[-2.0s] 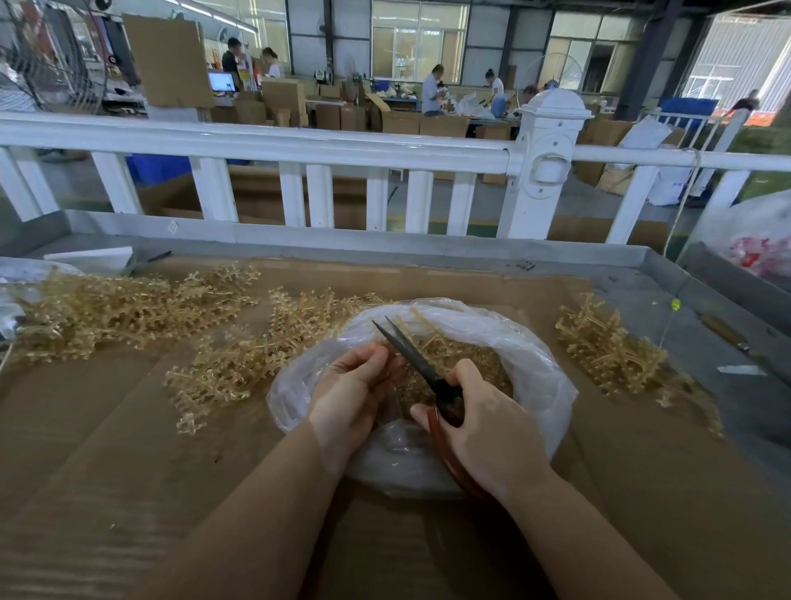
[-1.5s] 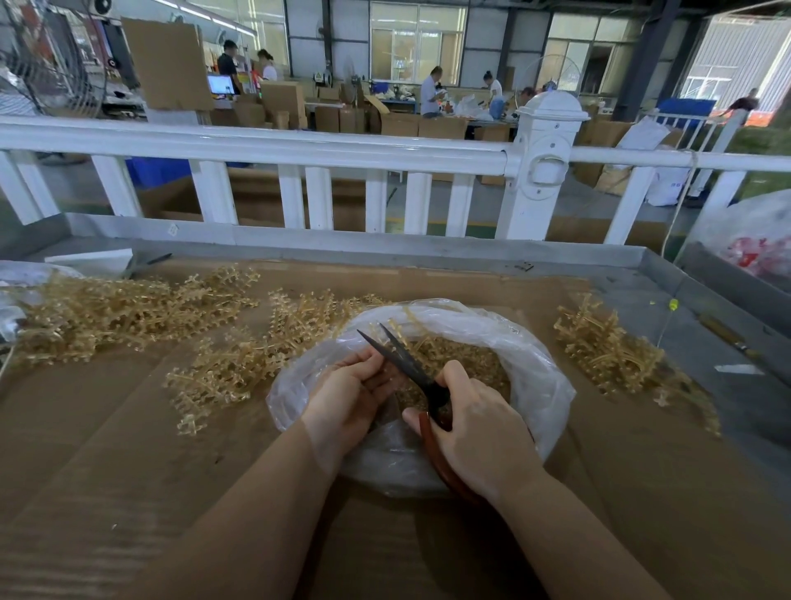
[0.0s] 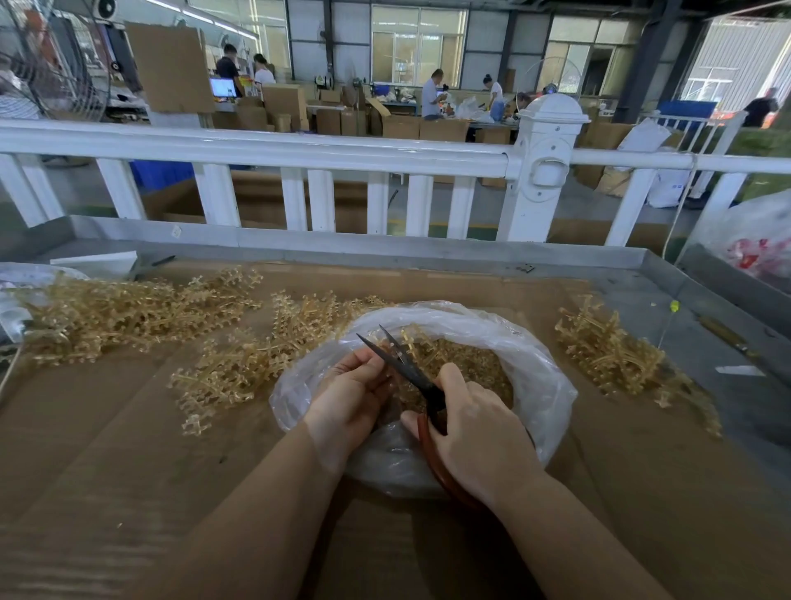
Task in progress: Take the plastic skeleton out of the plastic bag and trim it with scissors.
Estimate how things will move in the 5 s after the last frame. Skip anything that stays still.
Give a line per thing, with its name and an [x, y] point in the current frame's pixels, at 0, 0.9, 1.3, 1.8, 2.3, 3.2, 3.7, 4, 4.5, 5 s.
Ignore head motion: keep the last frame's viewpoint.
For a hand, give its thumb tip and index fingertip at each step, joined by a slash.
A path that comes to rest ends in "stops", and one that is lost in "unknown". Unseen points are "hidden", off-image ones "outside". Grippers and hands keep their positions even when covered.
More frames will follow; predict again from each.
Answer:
red-handled scissors: [433, 397] [432, 396] [433, 397] [436, 396] [447, 388] [498, 336] [487, 338] [486, 334] [502, 330] [490, 336]
golden plastic skeleton sprig: [395, 351] [396, 353] [397, 356] [399, 359] [405, 365] [438, 322] [444, 365] [438, 370] [439, 369] [422, 369]
left hand: [385, 360]/[388, 355] [393, 360]/[395, 355] [396, 360]/[393, 360] [400, 364]/[392, 362] [398, 360]/[395, 357] [415, 354]/[416, 338] [429, 336]/[428, 357] [421, 340]/[416, 368] [419, 349]/[420, 361] [450, 384]/[447, 378]
right hand: [402, 404]/[430, 367] [402, 393]/[429, 369] [404, 390]/[433, 369] [402, 391]/[440, 381] [411, 390]/[443, 378] [456, 350]/[481, 328] [460, 369]/[474, 331] [454, 357]/[474, 330] [464, 340]/[477, 323] [454, 339]/[472, 331]

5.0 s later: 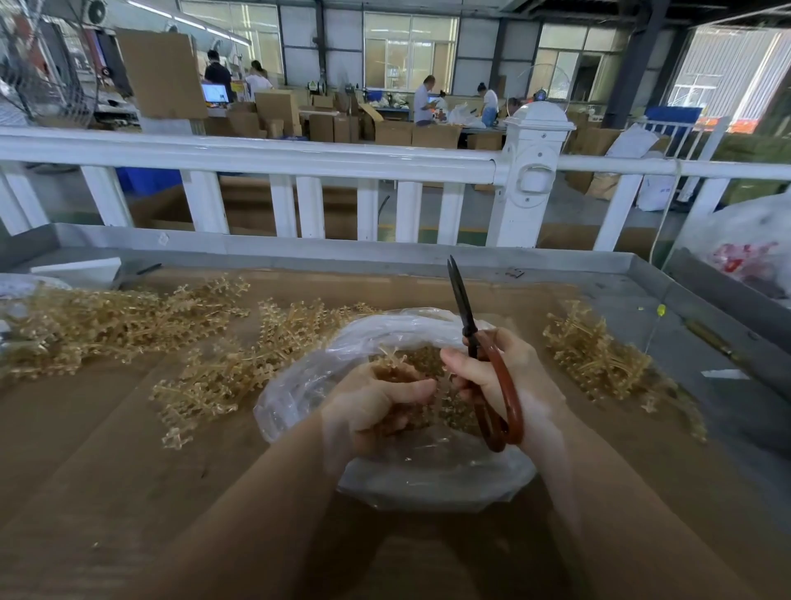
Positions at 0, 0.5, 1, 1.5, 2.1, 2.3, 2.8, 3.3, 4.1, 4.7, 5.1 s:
red-handled scissors: [476, 344] [461, 371] [446, 391] [451, 386] [440, 407] [438, 406] [436, 404] [436, 403] [434, 404] [447, 393] [442, 399]
golden plastic skeleton sprig: [408, 377] [392, 357] [375, 356] [375, 358] [361, 357] [360, 356] [357, 357] [364, 359] [370, 361] [385, 358] [378, 353]
left hand: [437, 392]/[433, 387] [409, 365]/[402, 365] [393, 364]/[388, 366] [400, 370]/[386, 363] [390, 367]/[390, 371] [389, 368]/[389, 369] [384, 368]/[384, 364] [391, 375]/[391, 369] [397, 376]/[397, 376] [385, 385]/[399, 347] [395, 348]/[391, 335]
right hand: [439, 347]/[459, 338] [429, 383]/[453, 369] [410, 402]/[440, 386] [416, 399]/[446, 386] [407, 427]/[435, 408] [404, 425]/[433, 404] [403, 421]/[431, 404] [401, 416]/[431, 402] [396, 411]/[434, 399] [414, 398]/[446, 391] [410, 403]/[444, 394]

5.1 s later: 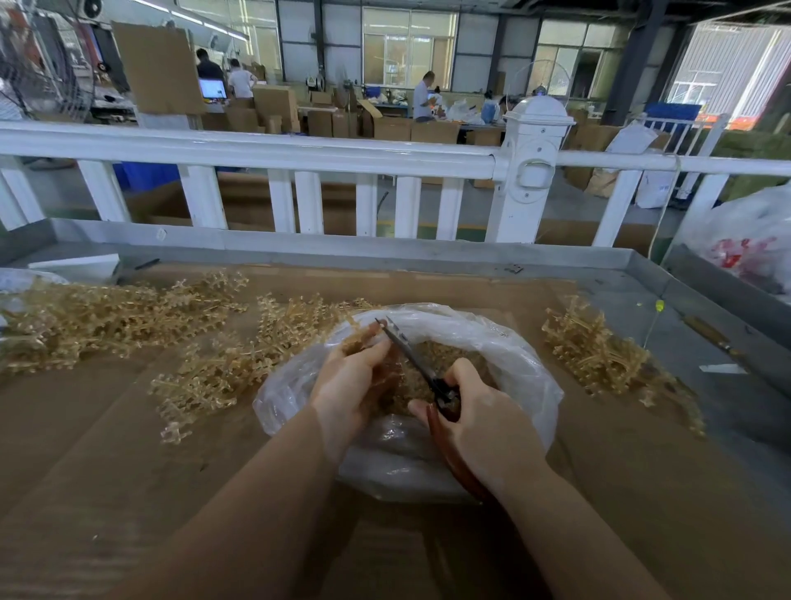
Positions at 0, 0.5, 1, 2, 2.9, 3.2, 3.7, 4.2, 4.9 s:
red-handled scissors: [441, 393] [440, 398] [429, 398] stops
golden plastic skeleton sprig: [377, 348] [374, 355] [363, 362] stops
left hand: [394, 343]/[390, 330] [390, 350]/[383, 347] [372, 348]/[370, 344] [375, 362]/[374, 361] [377, 362]/[379, 357] [378, 363]/[378, 361] [376, 362]/[377, 360] [377, 362]/[381, 356] [378, 363]/[381, 354]
right hand: [409, 397]/[443, 389] [404, 409]/[440, 395] [399, 416]/[427, 393] [397, 417]/[427, 394] [394, 412]/[425, 390] [394, 407]/[423, 380] [392, 411]/[423, 392] stops

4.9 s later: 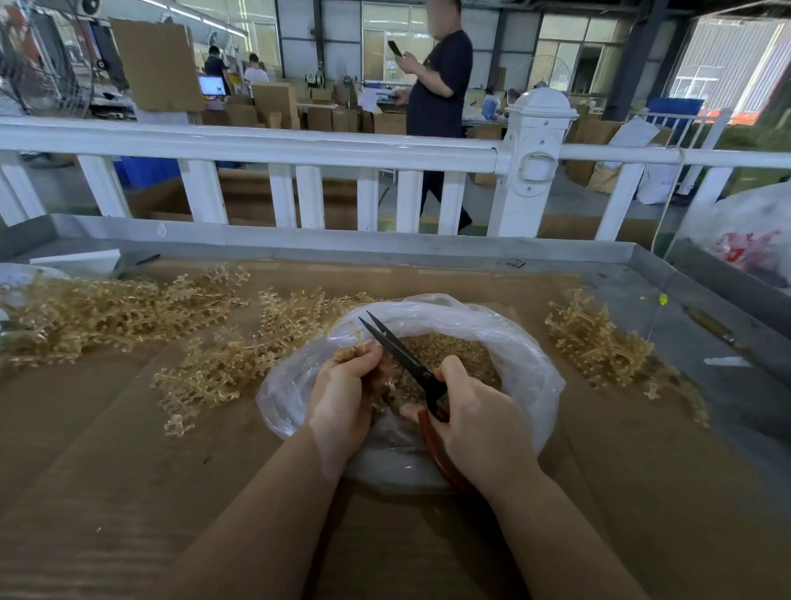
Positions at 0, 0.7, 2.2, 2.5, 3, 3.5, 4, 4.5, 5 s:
red-handled scissors: [434, 390] [439, 390] [446, 367] [440, 377] [440, 384] stops
golden plastic skeleton sprig: [371, 358] [372, 356] [374, 323] [366, 324] [362, 327] [363, 324] [367, 325] stops
left hand: [384, 355]/[386, 347] [387, 357]/[388, 352] [394, 341]/[392, 331] [387, 338]/[382, 333] [379, 341]/[368, 339] [377, 345]/[366, 337] [381, 351]/[381, 339] stops
right hand: [399, 402]/[430, 381] [405, 401]/[435, 378] [411, 378]/[442, 366] [408, 394]/[434, 374] [410, 406]/[435, 382] stops

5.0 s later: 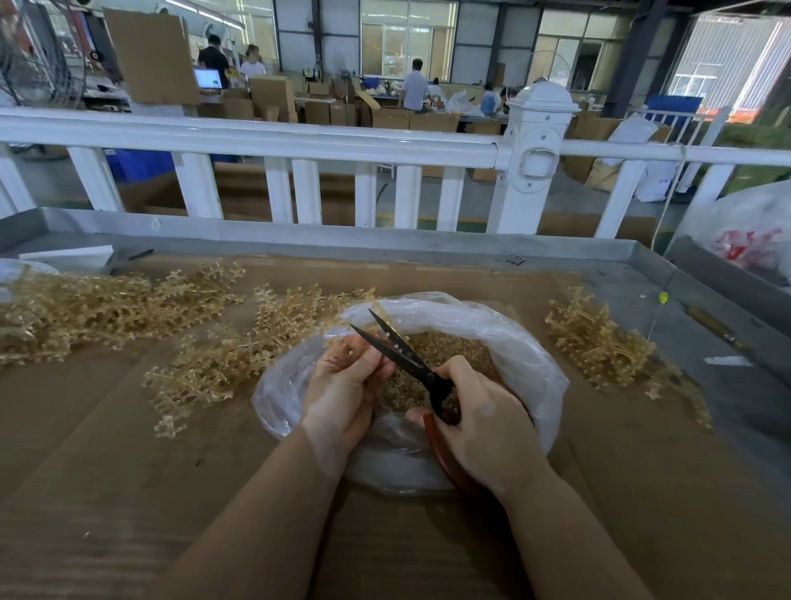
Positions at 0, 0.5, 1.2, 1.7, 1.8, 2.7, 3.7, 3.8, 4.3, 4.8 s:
golden plastic skeleton sprig: [365, 325] [367, 326] [370, 330] [363, 335] [363, 335] [375, 336] [383, 353] [386, 353] [389, 349] [393, 349]
left hand: [381, 352]/[376, 341] [383, 349]/[376, 341] [376, 342]/[372, 342] [380, 348]/[377, 343] [381, 348]/[378, 344] [382, 339]/[390, 331] [379, 346]/[377, 346] [384, 350]/[386, 347] [395, 353]/[397, 349] [382, 347]/[388, 341]
right hand: [404, 408]/[431, 386] [407, 406]/[434, 380] [406, 407]/[434, 383] [404, 407]/[431, 381] [403, 405]/[431, 379] [409, 398]/[444, 380] [404, 405]/[434, 382] [407, 402]/[434, 379] [407, 397]/[434, 365] [411, 394]/[446, 375]

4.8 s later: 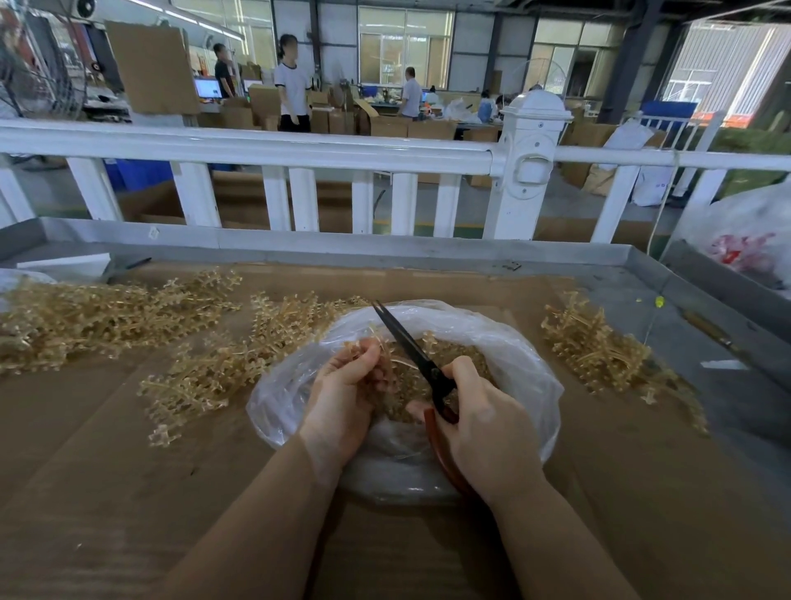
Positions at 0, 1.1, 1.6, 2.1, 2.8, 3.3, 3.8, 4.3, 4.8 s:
golden plastic skeleton sprig: [388, 356] [387, 340] [386, 341] [390, 341] [375, 335] stops
left hand: [377, 354]/[383, 348] [389, 374]/[378, 329] [384, 371]/[359, 319] [391, 365]/[371, 328] [368, 358]/[352, 344] [380, 365]/[362, 352] [382, 366]/[365, 354] [386, 366]/[378, 343] [391, 368]/[386, 347]
right hand: [406, 401]/[440, 382] [408, 404]/[441, 387] [403, 410]/[435, 388] [403, 411]/[435, 388] [399, 417]/[423, 385] [396, 413]/[424, 385] [398, 409]/[426, 376] [398, 411]/[432, 385] [399, 406]/[432, 382]

